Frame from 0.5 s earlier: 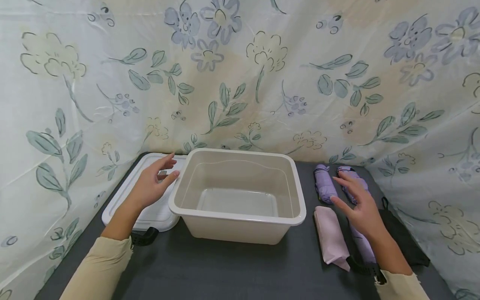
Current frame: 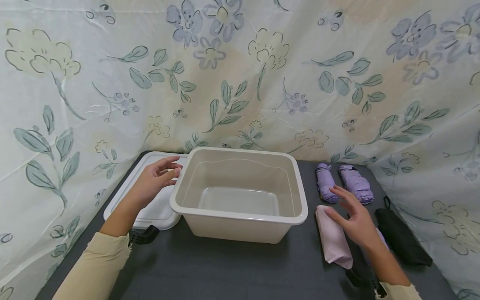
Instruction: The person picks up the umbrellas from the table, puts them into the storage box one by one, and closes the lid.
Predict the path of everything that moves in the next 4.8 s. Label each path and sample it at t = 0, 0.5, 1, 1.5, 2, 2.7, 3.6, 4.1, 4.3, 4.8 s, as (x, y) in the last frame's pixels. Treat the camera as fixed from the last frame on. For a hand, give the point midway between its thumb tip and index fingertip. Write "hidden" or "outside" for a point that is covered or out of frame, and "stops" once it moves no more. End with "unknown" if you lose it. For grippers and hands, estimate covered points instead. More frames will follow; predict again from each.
pink folded umbrella: (332, 236) (332, 236) (332, 236) (332, 236) (332, 236) (330, 235) (328, 233) (326, 229) (326, 226) (329, 216)
right hand: (330, 200) (326, 210) (330, 219) (330, 221) (329, 221) (325, 221) (322, 220) (322, 216) (321, 212) (328, 199)

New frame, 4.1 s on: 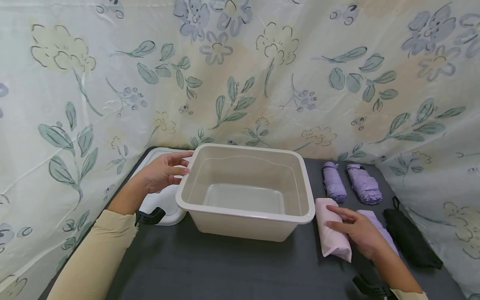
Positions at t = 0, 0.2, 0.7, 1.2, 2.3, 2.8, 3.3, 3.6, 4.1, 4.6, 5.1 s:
pink folded umbrella: (332, 229) (333, 226) (335, 217) (340, 202) (317, 175) (296, 169) (277, 169) (267, 169) (253, 175) (244, 179) (236, 185)
right hand: (329, 216) (328, 213) (335, 200) (345, 183) (316, 159) (293, 156) (273, 157) (263, 158) (246, 165) (235, 169) (226, 177)

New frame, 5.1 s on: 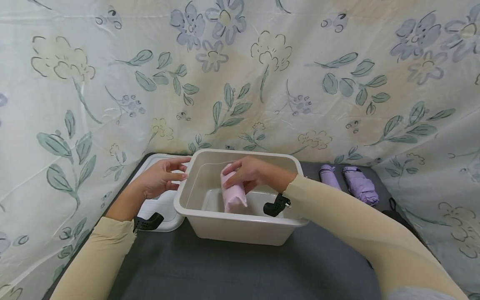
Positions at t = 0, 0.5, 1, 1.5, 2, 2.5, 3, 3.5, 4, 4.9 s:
pink folded umbrella: (233, 189) (227, 196) (222, 196) (217, 197) (217, 198) (215, 201) (215, 199) (213, 200) (210, 200) (215, 199)
right hand: (224, 181) (219, 188) (214, 191) (210, 192) (211, 195) (211, 199) (214, 200) (214, 201) (211, 201) (222, 189)

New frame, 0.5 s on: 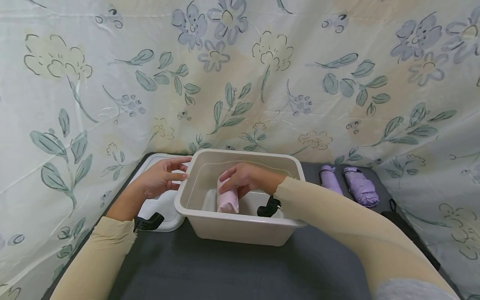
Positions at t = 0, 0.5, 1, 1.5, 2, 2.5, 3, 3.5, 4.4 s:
pink folded umbrella: (227, 195) (223, 196) (218, 196) (217, 197) (216, 200) (216, 199) (213, 199) (211, 199) (215, 199)
right hand: (220, 187) (215, 191) (211, 191) (211, 194) (212, 199) (215, 199) (215, 200) (211, 200) (223, 188)

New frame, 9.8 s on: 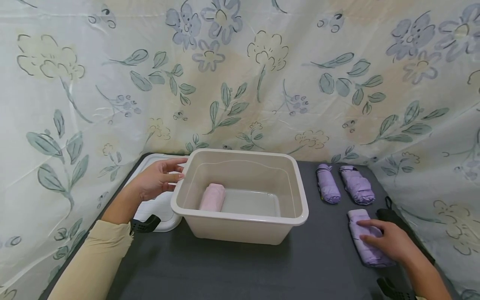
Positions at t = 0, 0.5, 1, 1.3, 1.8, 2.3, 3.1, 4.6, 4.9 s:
lavender folded umbrella: (369, 238) (367, 237) (365, 236) (363, 236) (356, 231) (347, 224) (347, 205) (331, 178) (321, 174)
right hand: (361, 231) (360, 231) (359, 230) (357, 228) (350, 223) (343, 218) (344, 196) (329, 165) (320, 161)

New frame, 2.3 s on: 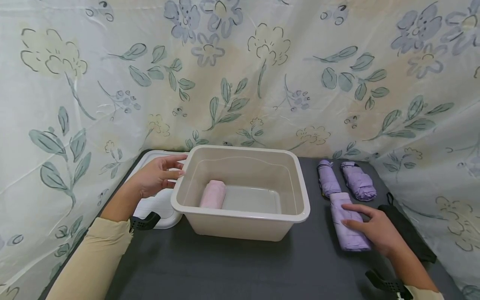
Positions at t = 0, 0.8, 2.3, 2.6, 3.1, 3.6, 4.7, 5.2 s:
lavender folded umbrella: (349, 222) (350, 203) (333, 175) (324, 172) (303, 168) (284, 170) (256, 182) (243, 188)
right hand: (345, 215) (346, 194) (332, 163) (322, 159) (299, 156) (280, 159) (249, 174) (237, 180)

